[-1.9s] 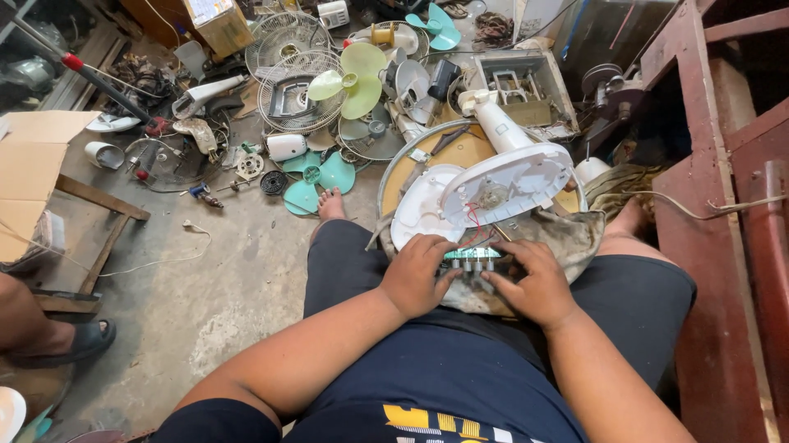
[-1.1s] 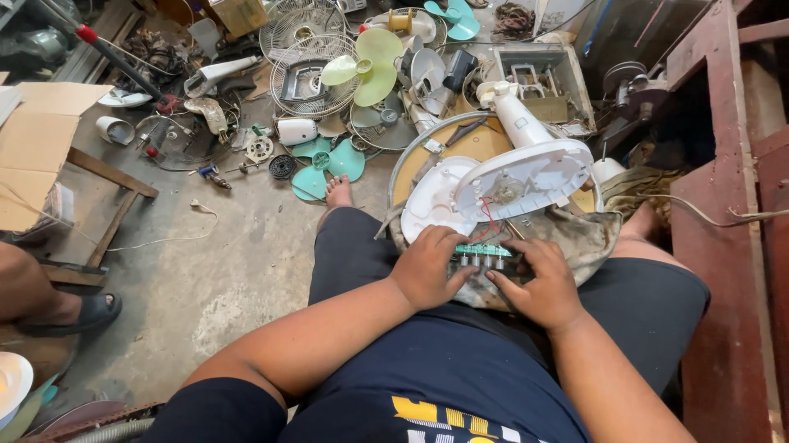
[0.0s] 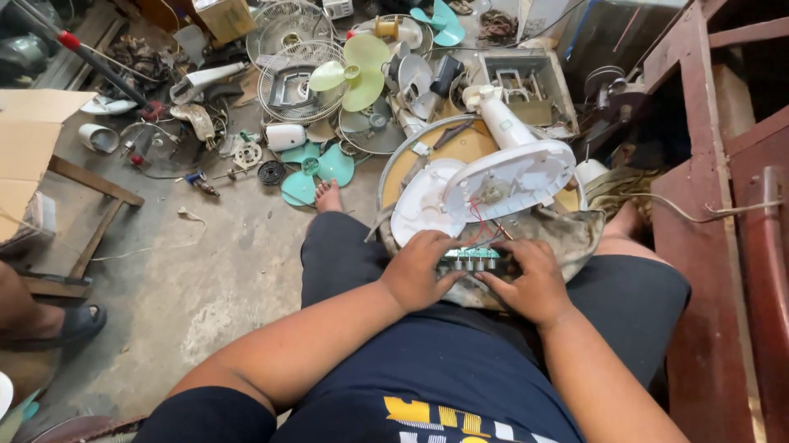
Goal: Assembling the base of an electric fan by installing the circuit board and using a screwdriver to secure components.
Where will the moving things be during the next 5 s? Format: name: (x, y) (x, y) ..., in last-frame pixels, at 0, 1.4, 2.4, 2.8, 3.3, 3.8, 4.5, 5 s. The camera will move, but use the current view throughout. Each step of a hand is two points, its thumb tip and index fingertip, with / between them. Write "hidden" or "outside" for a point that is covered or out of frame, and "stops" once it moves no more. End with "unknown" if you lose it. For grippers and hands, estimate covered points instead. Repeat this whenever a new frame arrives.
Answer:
left hand: (460, 274)/(460, 243) (463, 267)/(466, 243) (461, 266)/(466, 238) (469, 268)/(471, 238) (468, 264)/(464, 240) (472, 264)/(471, 233) (470, 265)/(452, 252) (467, 263)/(449, 256)

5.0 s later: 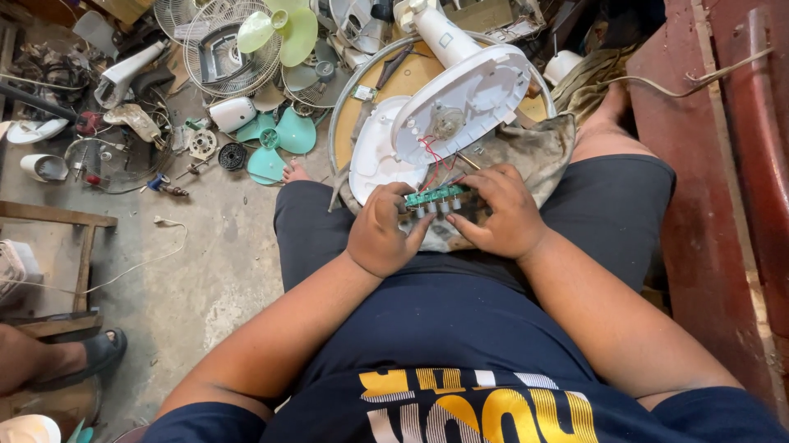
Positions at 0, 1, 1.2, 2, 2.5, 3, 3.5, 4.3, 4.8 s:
left hand: (429, 213)/(404, 213) (434, 222)/(409, 210) (439, 221)/(412, 201) (426, 204)/(399, 201) (418, 204)/(392, 210) (421, 213)/(395, 214) (414, 213)/(387, 210) (418, 219)/(390, 216) (419, 215)/(394, 206)
right hand: (445, 215)/(460, 178) (451, 219)/(459, 177) (453, 215)/(461, 176) (450, 211)/(459, 177) (445, 213)/(452, 178) (441, 215)/(454, 186) (444, 220)/(447, 189) (441, 218)/(449, 187) (449, 216)/(459, 188)

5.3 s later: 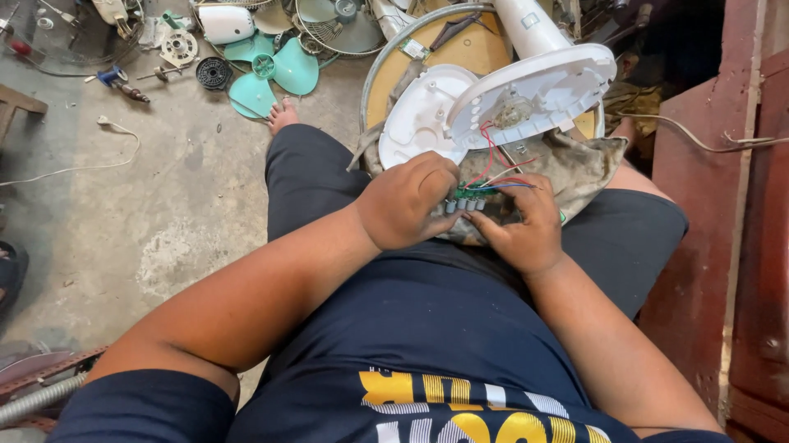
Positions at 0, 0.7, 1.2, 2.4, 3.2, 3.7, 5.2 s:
green circuit board with buttons: (470, 196) (474, 192) (478, 193) (496, 192) (519, 196) (509, 207) (487, 215)
white fan base with stand column: (531, 84) (531, 84) (531, 84) (524, 85) (518, 106) (513, 124) (506, 128)
left hand: (463, 201)/(448, 189) (461, 205)/(447, 190) (473, 209)/(451, 183) (448, 131)/(443, 111) (446, 169)/(442, 161) (444, 185)/(437, 175) (482, 219)/(487, 191)
right hand: (466, 210)/(495, 186) (472, 207)/(495, 189) (469, 209)/(506, 178) (502, 197)/(505, 186) (511, 201)/(528, 183) (497, 212)/(516, 196) (474, 222)/(507, 185)

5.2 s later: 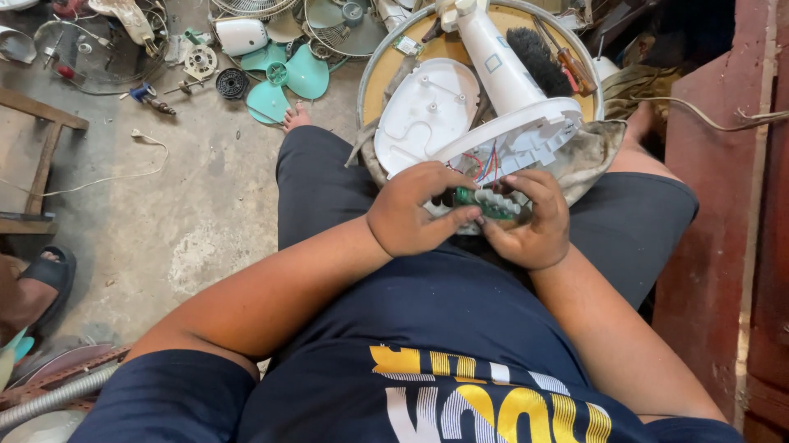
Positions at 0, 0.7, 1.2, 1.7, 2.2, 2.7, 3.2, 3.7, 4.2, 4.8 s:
green circuit board with buttons: (486, 204) (484, 207) (487, 201) (484, 201) (464, 198) (472, 192) (471, 191) (470, 196) (489, 185) (468, 185)
left hand: (478, 208)/(482, 181) (458, 211)/(446, 187) (456, 203)/(457, 176) (455, 215)/(454, 177) (450, 211)/(435, 185) (453, 207)/(441, 185) (448, 201)/(442, 178) (436, 189)/(437, 146) (451, 167)/(444, 144) (439, 196)/(449, 149)
right hand: (475, 213)/(506, 175) (486, 216)/(502, 197) (489, 212)/(512, 187) (485, 212)/(508, 182) (467, 219)/(502, 192) (460, 203)/(486, 195) (468, 201)/(485, 189) (469, 205)/(484, 193) (479, 196)/(505, 189) (463, 196)/(486, 186)

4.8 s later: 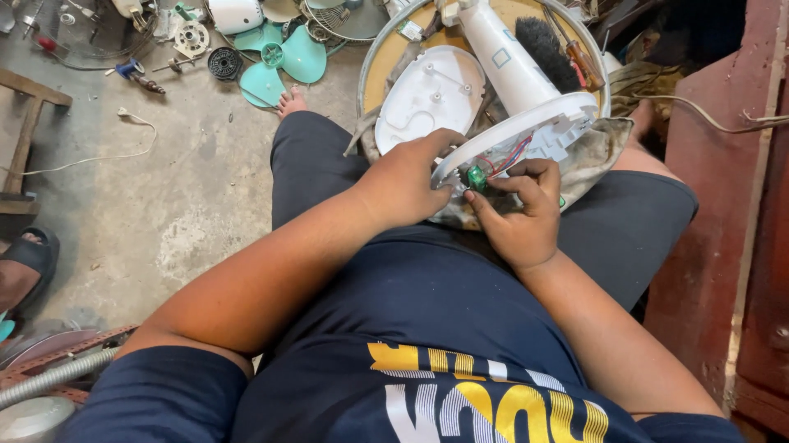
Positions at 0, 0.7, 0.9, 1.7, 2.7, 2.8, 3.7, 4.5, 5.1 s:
green circuit board with buttons: (475, 178) (502, 176) (506, 172) (542, 165) (501, 183) (502, 184) (488, 181) (472, 187) (469, 188)
left hand: (446, 189)/(458, 141) (485, 184)/(488, 144) (487, 184)/(488, 144) (474, 176)/(477, 130) (469, 169)/(465, 144) (468, 172)/(467, 145) (474, 190)/(476, 145) (476, 195)/(460, 159) (475, 193)/(456, 162)
right hand: (469, 190)/(493, 180) (487, 187)/(515, 186) (491, 182)/(517, 180) (535, 175)/(552, 168) (492, 195)/(517, 186) (494, 196)/(519, 186) (481, 186)/(500, 183) (498, 186)/(502, 172) (501, 175)/(503, 174)

